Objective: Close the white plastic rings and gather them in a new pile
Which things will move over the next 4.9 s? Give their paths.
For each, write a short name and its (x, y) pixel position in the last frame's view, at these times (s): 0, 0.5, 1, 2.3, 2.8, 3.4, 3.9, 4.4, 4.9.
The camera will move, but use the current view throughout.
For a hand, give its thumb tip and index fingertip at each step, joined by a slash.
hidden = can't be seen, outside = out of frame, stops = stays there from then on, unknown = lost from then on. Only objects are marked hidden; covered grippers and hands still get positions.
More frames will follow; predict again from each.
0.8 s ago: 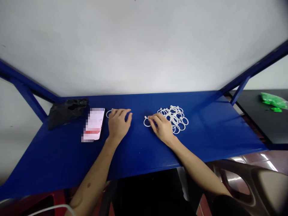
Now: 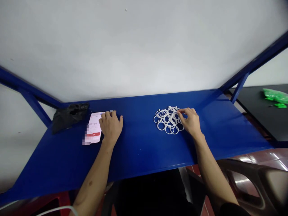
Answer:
white plastic ring: (112, 113) (123, 117) (133, 120) (134, 120) (133, 120) (133, 120) (133, 120) (133, 120) (144, 124)
left hand: (121, 116)/(115, 112) (120, 117)/(119, 113) (134, 121)/(136, 121) (135, 120)/(136, 116) (133, 120)/(136, 117) (134, 119)/(136, 117) (135, 119)/(136, 117) (136, 120)/(136, 117) (141, 121)/(143, 117)
right hand: (178, 112)/(178, 113) (179, 112)/(177, 112) (178, 111)/(177, 113) (177, 112)/(176, 113) (177, 112)/(176, 113) (177, 112)/(176, 113) (177, 113)/(176, 113) (177, 112)/(175, 113) (151, 125)/(148, 118)

